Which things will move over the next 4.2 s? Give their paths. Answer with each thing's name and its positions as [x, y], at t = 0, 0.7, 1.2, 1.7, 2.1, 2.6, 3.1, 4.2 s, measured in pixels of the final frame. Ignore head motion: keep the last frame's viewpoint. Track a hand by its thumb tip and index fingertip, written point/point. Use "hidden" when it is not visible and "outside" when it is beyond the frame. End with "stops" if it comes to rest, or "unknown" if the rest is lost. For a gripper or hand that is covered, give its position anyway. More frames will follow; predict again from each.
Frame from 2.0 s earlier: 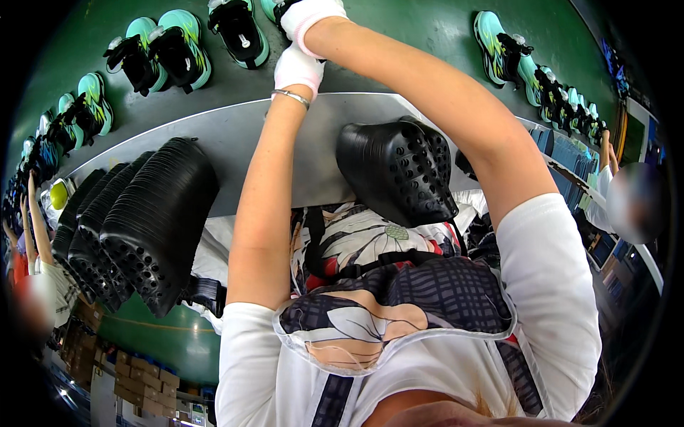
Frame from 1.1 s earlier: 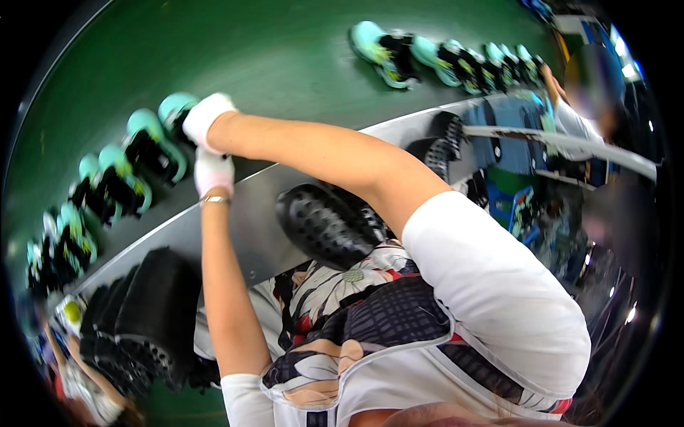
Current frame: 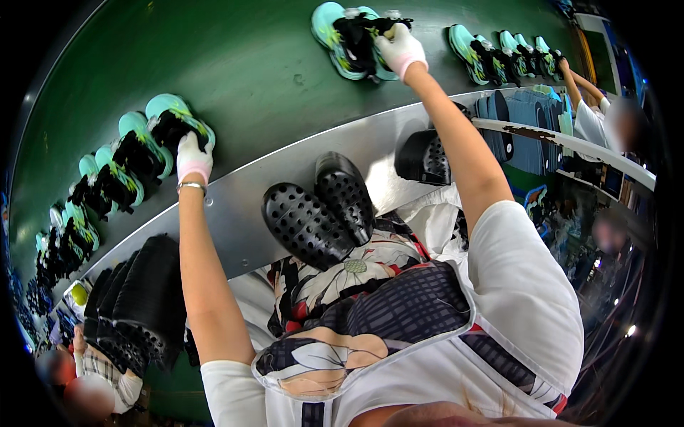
mint and black sneaker: [178, 123] [179, 123] [176, 130] [150, 157] stops
mint and black sneaker: [342, 42] [254, 64] [254, 64] [254, 64] [254, 64] [246, 67] [247, 68] [216, 89]
mint and black sneaker: [379, 39] [297, 72] stops
black perforated shoe insert: hidden [441, 158] [437, 159] [264, 131] [241, 128] [259, 75] hidden hidden
left hand: [208, 144]/[196, 137] [201, 139]/[189, 131] [198, 147]/[179, 131] [229, 90]/[277, 92] [202, 104]/[227, 96] [268, 115]/[263, 95] [285, 102]/[272, 91] [242, 115]/[229, 107]
right hand: [377, 39]/[388, 36] [467, 154]/[466, 151] [443, 187]/[454, 164] [300, 166]/[294, 119] [248, 147]/[272, 136] [272, 80]/[291, 69] [266, 79]/[266, 73] [437, 115]/[436, 110]

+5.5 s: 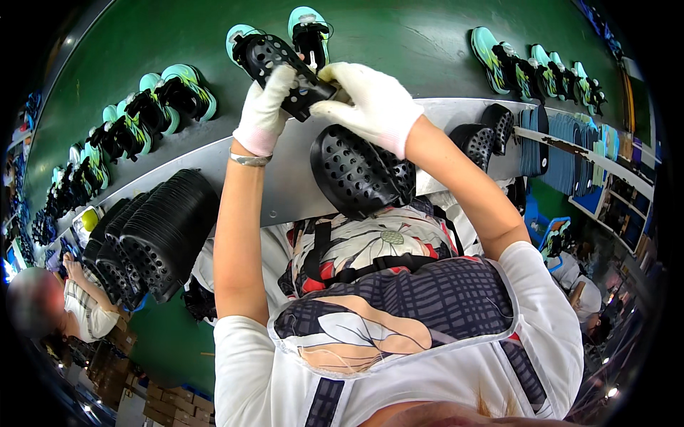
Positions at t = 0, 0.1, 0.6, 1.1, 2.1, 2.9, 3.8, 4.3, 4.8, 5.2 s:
mint and black sneaker: [310, 37] [310, 37] [310, 37] [307, 40] [296, 43] [274, 55] [275, 57] [270, 56] [242, 60] [242, 60]
mint and black sneaker: [491, 60] [491, 60] [491, 60] [491, 60] [491, 60] [491, 60] [322, 35] [319, 38] [319, 38] [317, 45]
mint and black sneaker: [517, 72] [517, 72] [517, 72] [517, 72] [517, 72] [514, 70] [358, 19] [365, 37] stops
black perforated shoe insert: [285, 75] [284, 73] [312, 73] [320, 52] hidden hidden hidden hidden hidden hidden
left hand: [287, 66]/[300, 62] [290, 70]/[295, 68] [315, 73]/[315, 77] [336, 77]/[333, 67] [332, 85]/[321, 79] [299, 82]/[286, 75] [304, 86]/[290, 77] [298, 82]/[284, 71] [320, 71]/[311, 54] [329, 76]/[318, 61]
right hand: [320, 109]/[330, 84] [311, 107]/[332, 85] [329, 84]/[348, 86] [327, 48]/[357, 50] [312, 59]/[308, 55] [511, 88]/[515, 89] [348, 40]/[357, 38] [507, 145]/[505, 144] [481, 173]/[493, 156] [488, 179]/[502, 160]

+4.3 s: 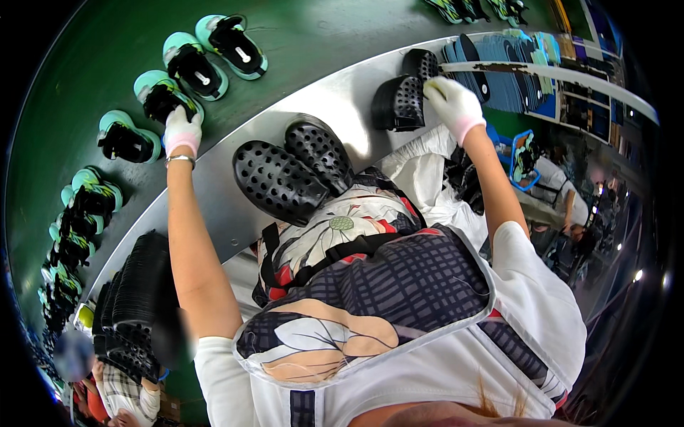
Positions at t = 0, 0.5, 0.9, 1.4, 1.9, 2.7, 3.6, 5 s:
mint and black sneaker: [167, 98] [138, 121] stops
mint and black sneaker: [195, 66] [195, 66] [193, 76] [215, 44] [215, 44] [134, 114] [134, 108] [146, 115]
black perforated shoe insert: [406, 102] [406, 101] [416, 102] [209, 89] [179, 95] [172, 122] hidden hidden
left hand: [197, 114]/[182, 109] [207, 99]/[194, 86] [219, 98]/[205, 88] [177, 63]/[217, 49] [164, 76]/[183, 73] [186, 132]/[180, 122] [196, 119]/[191, 115] [174, 129]/[165, 124]
right hand: [428, 90]/[427, 88] [412, 127]/[419, 104] [420, 131]/[429, 106] [245, 114]/[234, 83] [214, 121]/[232, 104] [185, 119]/[207, 92] [166, 110]/[163, 104] [410, 99]/[411, 84]

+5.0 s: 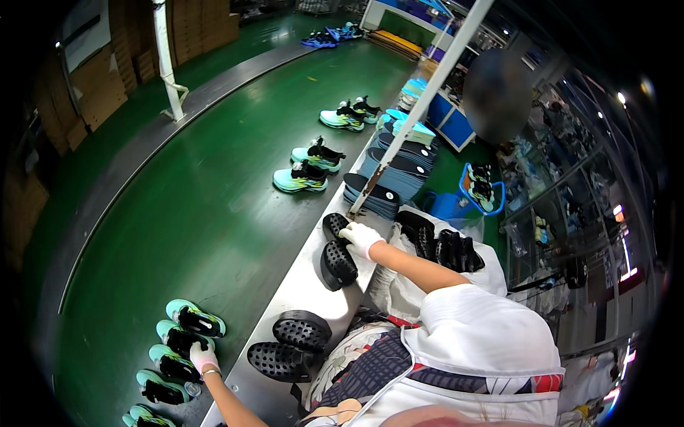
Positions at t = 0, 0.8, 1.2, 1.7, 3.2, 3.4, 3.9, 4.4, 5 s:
mint and black sneaker: [184, 338] [181, 343] [169, 368] stops
mint and black sneaker: [196, 318] [196, 318] [196, 318] [196, 318] [177, 346] [181, 340] [186, 330] [182, 333] [179, 335]
black perforated shoe insert: [337, 227] [352, 214] [273, 263] [289, 231] [243, 295] [211, 334] [199, 341] hidden hidden
left hand: [210, 345]/[201, 343] [199, 344]/[187, 343] [250, 272]/[257, 266] [279, 246]/[269, 231] [203, 356]/[193, 354] [212, 343]/[204, 340] [229, 324]/[223, 325] [225, 327]/[223, 329] [224, 336]/[220, 335]
right hand: [350, 245]/[343, 235] [353, 238]/[354, 222] [289, 293]/[275, 273] [297, 265]/[302, 253] [279, 291]/[283, 283] [239, 319]/[248, 309] [209, 321]/[225, 309] [203, 332]/[204, 324] [198, 341]/[197, 336]

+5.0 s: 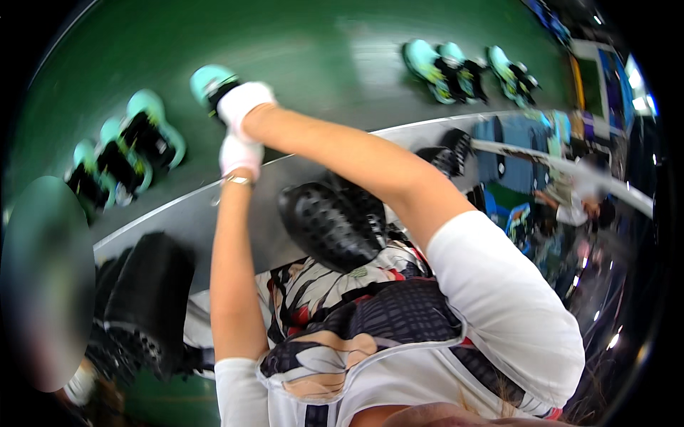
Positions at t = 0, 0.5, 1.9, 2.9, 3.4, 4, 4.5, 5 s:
mint and black sneaker: [218, 92] [219, 106] [213, 106] [196, 123] stops
mint and black sneaker: [430, 70] [430, 70] [430, 70] [430, 70] [430, 70] [272, 66] [273, 73] [267, 76]
mint and black sneaker: [462, 73] [455, 72] [297, 72] stops
black perforated shoe insert: [434, 169] [434, 169] [438, 173] [284, 126] [304, 99] hidden hidden hidden
left hand: [257, 129]/[252, 123] [246, 133]/[232, 123] [234, 133]/[223, 126] [272, 90]/[295, 95] [292, 115]/[287, 103] [301, 113]/[293, 102] [297, 123]/[292, 113] [288, 114]/[287, 111]
right hand: [232, 114]/[233, 107] [460, 82]/[473, 82] [440, 193]/[449, 176] [316, 154]/[317, 133] [315, 115]/[334, 108] [288, 86]/[292, 83] [280, 90]/[294, 86] [287, 90]/[282, 86]

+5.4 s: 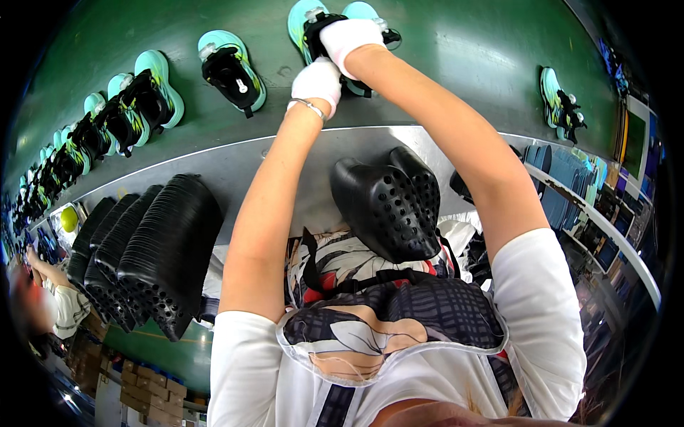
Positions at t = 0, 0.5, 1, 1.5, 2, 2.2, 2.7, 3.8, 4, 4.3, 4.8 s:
mint and black sneaker: [312, 32] [290, 28] [276, 62] stops
mint and black sneaker: [369, 23] [369, 23] [369, 23] [369, 23] [369, 23] [369, 23] [369, 23] [327, 26] [327, 25] [320, 33] [295, 42]
black perforated shoe insert: [505, 160] [505, 160] [498, 155] [511, 147] [340, 91] [327, 85] [328, 74] hidden hidden hidden hidden
left hand: [337, 75]/[327, 72] [309, 67]/[300, 53] [285, 106]/[276, 80] [340, 96]/[324, 70] [340, 80]/[355, 76] [333, 82]/[338, 70] [330, 70]/[338, 59] [348, 74]/[336, 70] [349, 76]/[339, 72] [344, 78]/[337, 77] [311, 80]/[303, 64]
right hand: [339, 50]/[335, 43] [417, 94]/[416, 83] [491, 177]/[497, 167] [507, 173]/[516, 160] [373, 138]/[380, 106] [351, 122]/[373, 104] [344, 105]/[362, 100] [333, 50]/[343, 50] [351, 60]/[347, 53] [333, 47]/[339, 42] [397, 35]/[402, 35]

